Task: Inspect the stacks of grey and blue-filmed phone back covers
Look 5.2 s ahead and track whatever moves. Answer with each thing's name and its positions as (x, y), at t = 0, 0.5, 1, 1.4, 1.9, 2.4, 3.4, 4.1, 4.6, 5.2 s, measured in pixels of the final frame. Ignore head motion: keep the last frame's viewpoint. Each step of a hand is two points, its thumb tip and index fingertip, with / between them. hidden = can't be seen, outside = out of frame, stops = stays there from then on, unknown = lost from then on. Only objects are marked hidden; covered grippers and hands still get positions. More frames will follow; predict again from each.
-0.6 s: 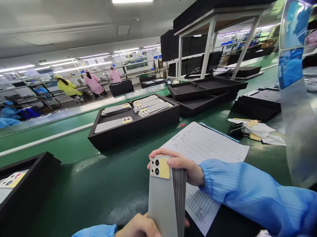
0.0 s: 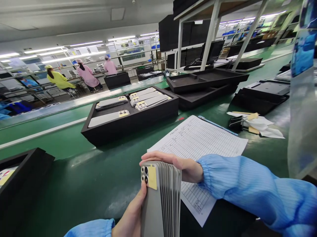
stack of grey phone back covers: (160, 200) (162, 202) (164, 205) (163, 204) (162, 204) (159, 203) (151, 202) (161, 202) stops
left hand: (149, 180)/(171, 202) (149, 179)/(164, 182) (151, 185)/(165, 191) (151, 181)/(164, 192) (149, 179)/(164, 185) (147, 177)/(165, 183) (145, 188)/(172, 199) (155, 194)/(166, 180) (156, 196)/(167, 184) (157, 202)/(166, 182)
right hand: (174, 162)/(143, 160) (161, 167)/(144, 163) (161, 168)/(145, 166) (160, 158)/(145, 168) (165, 158)/(144, 164) (156, 151)/(149, 155) (153, 183)/(148, 166) (152, 182)/(149, 167) (154, 169)/(147, 168) (154, 175)/(147, 168)

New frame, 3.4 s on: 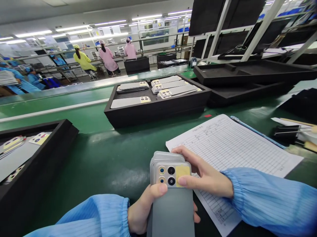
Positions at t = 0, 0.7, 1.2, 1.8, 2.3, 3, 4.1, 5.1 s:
stack of grey phone back covers: (172, 197) (183, 200) (184, 202) (183, 202) (184, 202) (183, 203) (181, 201) (180, 203)
left hand: (166, 181)/(194, 200) (178, 191)/(185, 177) (177, 192)/(187, 182) (181, 200)/(186, 180) (182, 201)/(185, 186) (183, 203)/(187, 187) (176, 200)/(185, 189) (181, 206)/(185, 193)
right hand: (178, 179)/(171, 159) (174, 177)/(171, 160) (178, 165)/(168, 161) (179, 171)/(169, 161) (179, 166)/(168, 162) (178, 166)/(166, 162) (178, 163)/(166, 162) (192, 185)/(184, 186)

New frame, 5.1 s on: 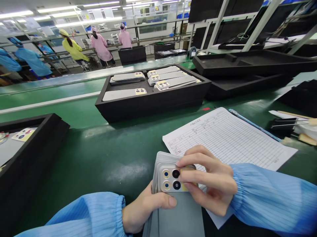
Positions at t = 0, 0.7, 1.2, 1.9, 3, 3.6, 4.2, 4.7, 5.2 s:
stack of grey phone back covers: (176, 199) (176, 199) (176, 199) (175, 195) (167, 190) (169, 194) (170, 195) (169, 196) (159, 192)
small bunch of grey phone back covers: hidden hidden hidden hidden (203, 164) (194, 177) (197, 182) (199, 183) (202, 188)
left hand: (177, 203)/(182, 189) (175, 202)/(180, 187) (176, 202)/(182, 187) (170, 185)/(169, 167) (165, 180)/(180, 176) (167, 178)/(181, 173) (169, 181)/(180, 169) (158, 171)/(181, 173) (161, 170)/(166, 158)
right hand: (189, 181)/(181, 183) (186, 180)/(178, 179) (189, 181)/(181, 180) (169, 178)/(165, 151) (188, 134)/(180, 125) (175, 159)/(167, 141) (173, 170)/(166, 143) (175, 169)/(165, 145) (168, 170)/(164, 144)

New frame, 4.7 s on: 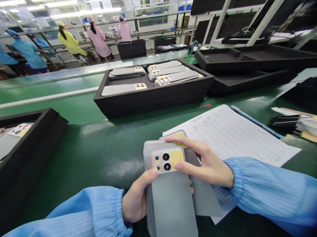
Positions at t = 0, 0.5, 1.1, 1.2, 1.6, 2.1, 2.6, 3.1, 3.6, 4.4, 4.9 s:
stack of grey phone back covers: (170, 191) (159, 187) (166, 186) (165, 186) (164, 185) (166, 186) (167, 186) (170, 189) (161, 189) (166, 186) (168, 186)
small bunch of grey phone back covers: (201, 179) (203, 184) (202, 172) (202, 165) (201, 175) (200, 176) (202, 178) (205, 182) (197, 173) (205, 170) (203, 177)
left hand: (159, 167)/(182, 168) (162, 165)/(167, 154) (161, 167)/(172, 162) (160, 166)/(172, 164) (161, 168)/(176, 167) (166, 171)/(177, 167) (168, 172)/(177, 165) (154, 157)/(172, 161) (159, 164)/(168, 157) (161, 167)/(166, 157) (164, 168)/(167, 156)
right hand: (176, 164)/(166, 141) (170, 166)/(165, 140) (190, 129)/(190, 130) (192, 125)/(191, 125) (181, 138)/(178, 133) (178, 147)/(173, 148) (177, 149)/(173, 147) (172, 152)/(175, 147) (184, 139)/(191, 139) (188, 128)/(184, 123) (179, 148)/(169, 146)

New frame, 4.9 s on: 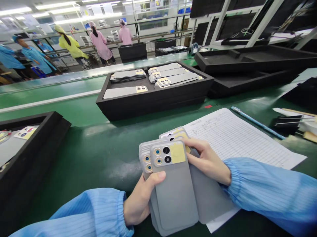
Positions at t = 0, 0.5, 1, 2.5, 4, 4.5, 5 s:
stack of grey phone back covers: (168, 188) (169, 188) (171, 188) (173, 193) (168, 192) stops
small bunch of grey phone back covers: (203, 179) (203, 177) (205, 180) (209, 188) (205, 185) (203, 151) (200, 171)
left hand: (165, 170)/(168, 157) (170, 176)/(170, 155) (171, 176)/(170, 156) (175, 187)/(174, 158) (169, 176)/(166, 155) (164, 172)/(174, 169) (165, 172)/(174, 169)
right hand: (179, 150)/(169, 147) (188, 146)/(175, 141) (178, 156)/(178, 145) (180, 154)/(180, 161) (172, 167)/(168, 155) (199, 124)/(196, 117) (184, 146)/(177, 150)

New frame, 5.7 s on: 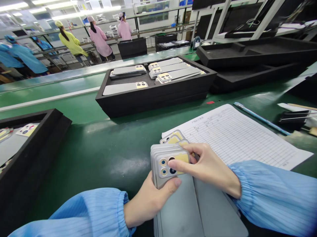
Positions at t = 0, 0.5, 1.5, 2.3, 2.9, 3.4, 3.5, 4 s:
stack of grey phone back covers: (176, 194) (176, 192) (169, 190) (167, 188) (169, 188) (169, 190) stops
small bunch of grey phone back covers: (211, 190) (211, 187) (206, 186) (198, 146) (202, 179) (203, 180) (203, 180) (205, 182)
left hand: (178, 175)/(175, 154) (179, 177)/(178, 155) (162, 159)/(169, 153) (164, 166)/(179, 167) (170, 168)/(173, 156) (154, 163)/(180, 165) (156, 163)/(180, 165) (164, 166)/(165, 149)
right hand: (169, 162)/(198, 162) (174, 155)/(191, 168) (170, 170)/(172, 163) (195, 122)/(192, 111) (176, 159)/(183, 159) (174, 163)/(189, 162) (174, 163)/(188, 162) (173, 168)/(180, 162)

